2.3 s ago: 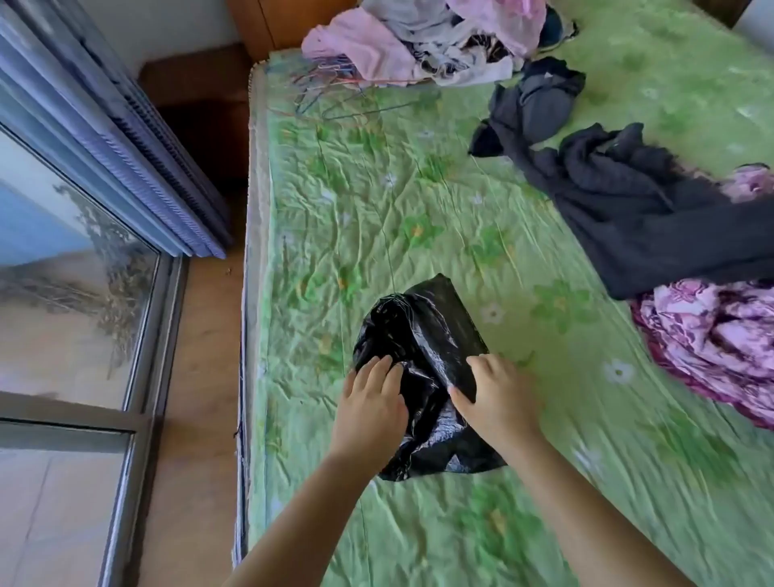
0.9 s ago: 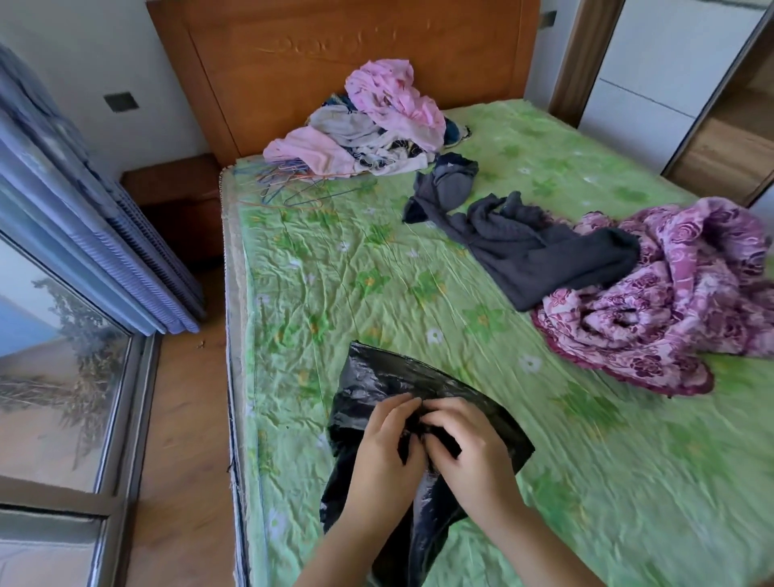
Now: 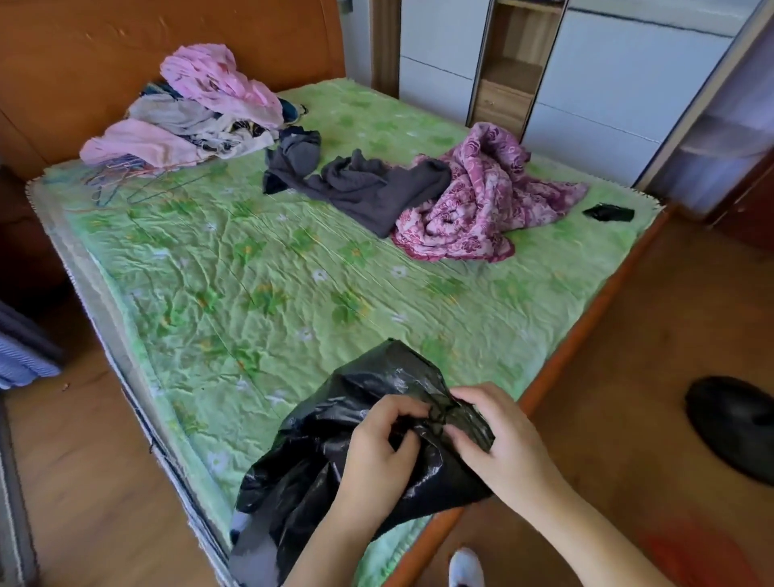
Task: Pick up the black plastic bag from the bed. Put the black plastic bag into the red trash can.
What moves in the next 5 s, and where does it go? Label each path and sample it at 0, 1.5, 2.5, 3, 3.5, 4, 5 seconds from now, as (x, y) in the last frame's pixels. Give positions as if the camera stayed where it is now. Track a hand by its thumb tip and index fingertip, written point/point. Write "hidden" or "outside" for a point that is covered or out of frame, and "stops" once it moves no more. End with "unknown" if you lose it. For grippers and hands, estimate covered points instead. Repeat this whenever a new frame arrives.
black plastic bag: (357, 442) outside outside outside outside outside outside
left hand: (404, 438)/(430, 413) outside outside outside outside outside outside
right hand: (443, 426)/(443, 390) outside outside outside outside outside outside

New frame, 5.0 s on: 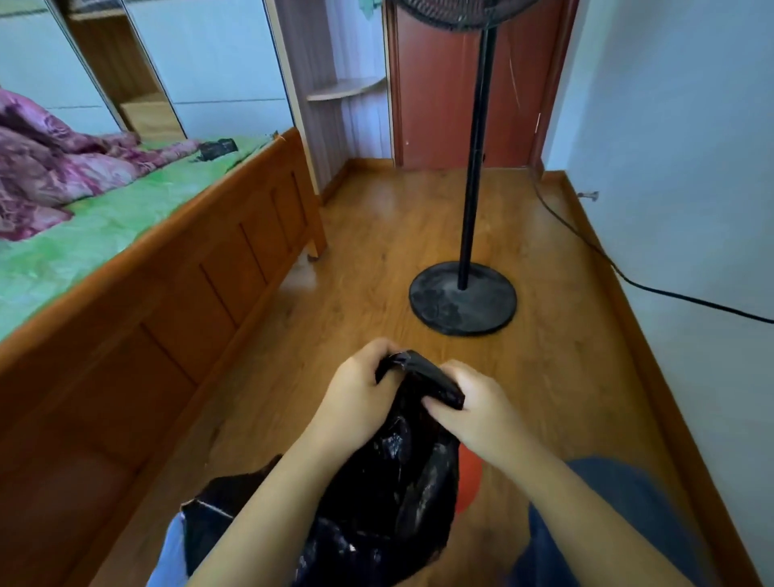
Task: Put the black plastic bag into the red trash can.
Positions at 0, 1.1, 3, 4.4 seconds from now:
black plastic bag: (381, 484) (419, 422) (410, 378) (404, 375)
left hand: (398, 364)/(411, 369) (426, 339)/(424, 340) (384, 344)/(382, 345) (402, 368)/(398, 355)
right hand: (419, 395)/(421, 387) (447, 369)/(450, 360) (404, 373)/(394, 340) (418, 398)/(411, 365)

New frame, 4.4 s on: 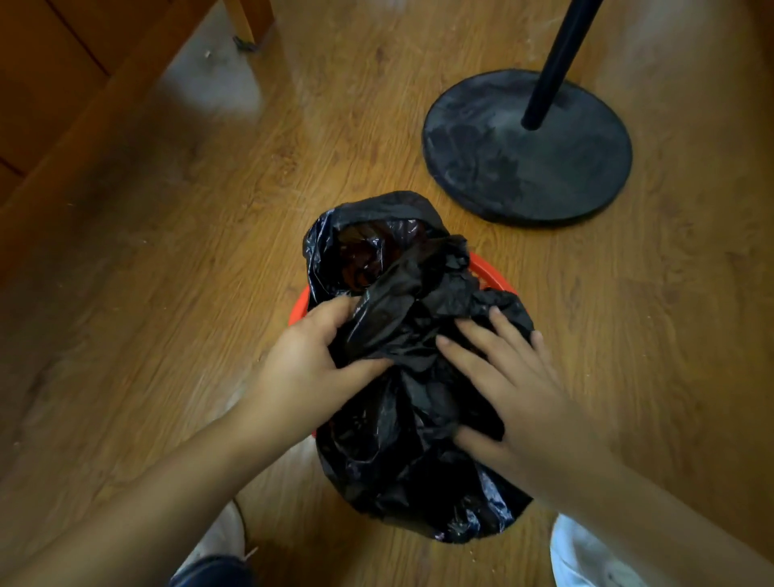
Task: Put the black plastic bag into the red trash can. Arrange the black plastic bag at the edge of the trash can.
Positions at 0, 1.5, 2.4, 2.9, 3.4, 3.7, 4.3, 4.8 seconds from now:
black plastic bag: (405, 369) (400, 329) (395, 333) (391, 278) (383, 264) (384, 262) (402, 250) (391, 244)
red plastic trash can: (411, 351) (411, 351) (411, 351) (409, 306) (402, 298) (400, 299) (396, 287) (387, 287)
left hand: (403, 352)/(394, 316) (405, 412)/(399, 408) (425, 466)/(414, 449) (394, 409)/(401, 405) (397, 391)/(385, 402) (391, 393)/(394, 373) (325, 363)/(345, 355) (412, 390)/(411, 369)
right hand: (438, 425)/(429, 334) (495, 410)/(500, 405) (469, 474)/(463, 437) (486, 381)/(479, 388) (475, 385)/(451, 383) (443, 386)/(425, 364) (474, 352)/(469, 345) (453, 359)/(463, 354)

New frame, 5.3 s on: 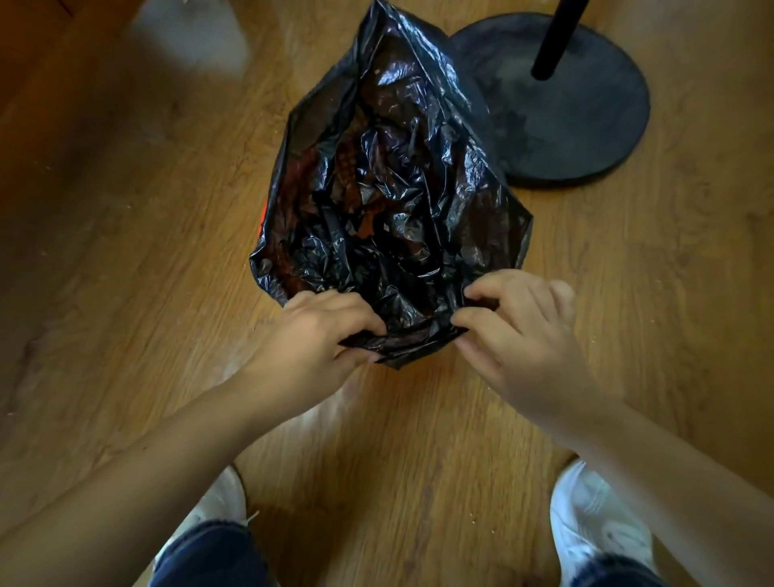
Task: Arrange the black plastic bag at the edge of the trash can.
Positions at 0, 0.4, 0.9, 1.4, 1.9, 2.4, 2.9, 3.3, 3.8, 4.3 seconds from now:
black plastic bag: (387, 200) (377, 201) (391, 201) (426, 205) (467, 210) (443, 232) (420, 241) (421, 232) (410, 241) (403, 228)
red plastic trash can: (381, 236) (383, 234) (386, 231) (413, 235) (432, 240) (414, 242) (406, 242) (407, 239) (405, 246) (403, 236)
left hand: (374, 361)/(382, 335) (397, 363)/(388, 318) (401, 357)/(413, 341) (402, 364)/(407, 321) (392, 347)/(409, 334) (352, 342)/(356, 332) (407, 358)/(400, 320) (402, 352)/(414, 334) (333, 352)/(362, 343) (404, 338)/(413, 322)
right hand: (463, 312)/(461, 311) (451, 328)/(453, 331) (437, 343)/(442, 327) (461, 331)/(462, 310) (459, 327)/(454, 308) (460, 336)/(463, 330) (473, 339)/(463, 336) (461, 331)/(446, 329) (460, 340)/(461, 314) (446, 322)/(453, 295)

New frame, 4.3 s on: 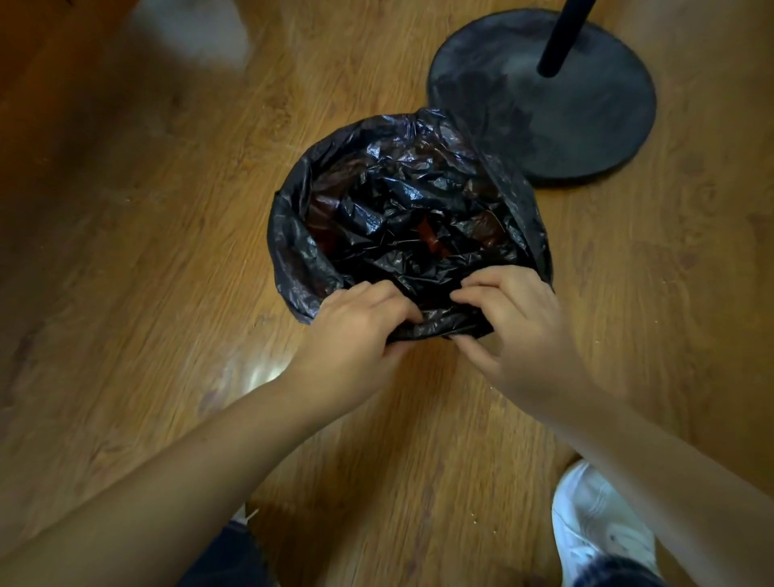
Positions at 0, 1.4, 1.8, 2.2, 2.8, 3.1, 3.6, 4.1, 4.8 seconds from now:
black plastic bag: (409, 224) (408, 234) (401, 234) (401, 236) (404, 231) (401, 232) (409, 235) (406, 237) (420, 244)
red plastic trash can: (411, 232) (408, 239) (401, 239) (399, 241) (401, 237) (398, 236) (409, 239) (406, 239) (420, 246)
left hand: (409, 336)/(418, 320) (330, 330)/(358, 319) (389, 349)/(404, 331) (343, 338)/(370, 327) (378, 335)/(387, 328) (347, 330)/(367, 329) (398, 352)/(400, 336) (355, 342)/(369, 324) (353, 331)/(375, 330)
right hand: (452, 321)/(459, 293) (477, 319)/(477, 303) (442, 337)/(444, 322) (454, 333)/(452, 306) (445, 323)/(451, 302) (455, 329)/(464, 305) (431, 346)/(444, 327) (446, 338)/(451, 324) (444, 343)/(439, 320)

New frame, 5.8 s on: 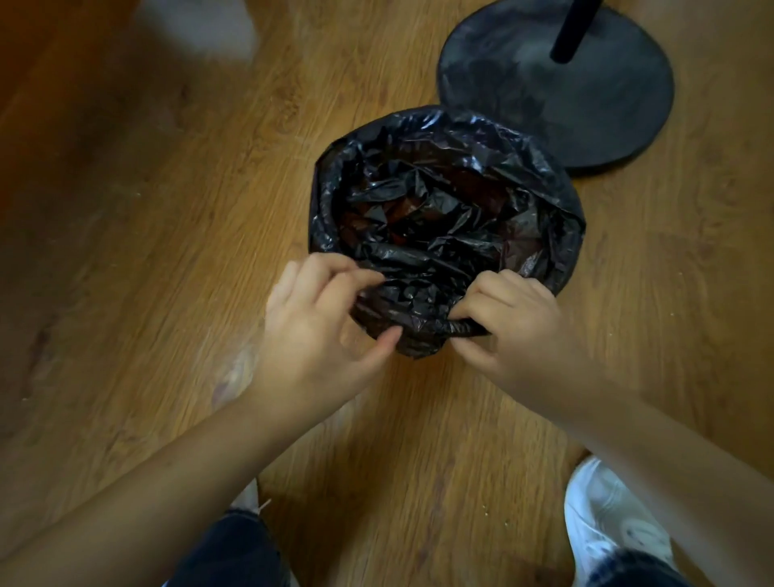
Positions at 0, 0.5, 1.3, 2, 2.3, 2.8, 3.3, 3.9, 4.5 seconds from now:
black plastic bag: (444, 228) (441, 263) (447, 344) (440, 375) (425, 369) (422, 352) (425, 297) (440, 342) (439, 416)
red plastic trash can: (444, 232) (441, 266) (438, 348) (425, 381) (418, 374) (418, 356) (425, 301) (440, 345) (440, 422)
left hand: (398, 322)/(378, 276) (328, 292)/(326, 276) (311, 325)/(329, 294) (322, 311)/(343, 288) (308, 310)/(331, 276) (304, 299)/(322, 269) (301, 277)/(314, 248) (326, 328)/(334, 330) (350, 291)/(332, 267)
right hand: (455, 330)/(457, 319) (360, 363)/(371, 341) (361, 382)/(361, 310) (390, 391)/(389, 316) (360, 406)/(346, 332) (381, 405)/(377, 321) (411, 382)/(406, 293) (471, 330)/(469, 258) (437, 329)/(430, 262)

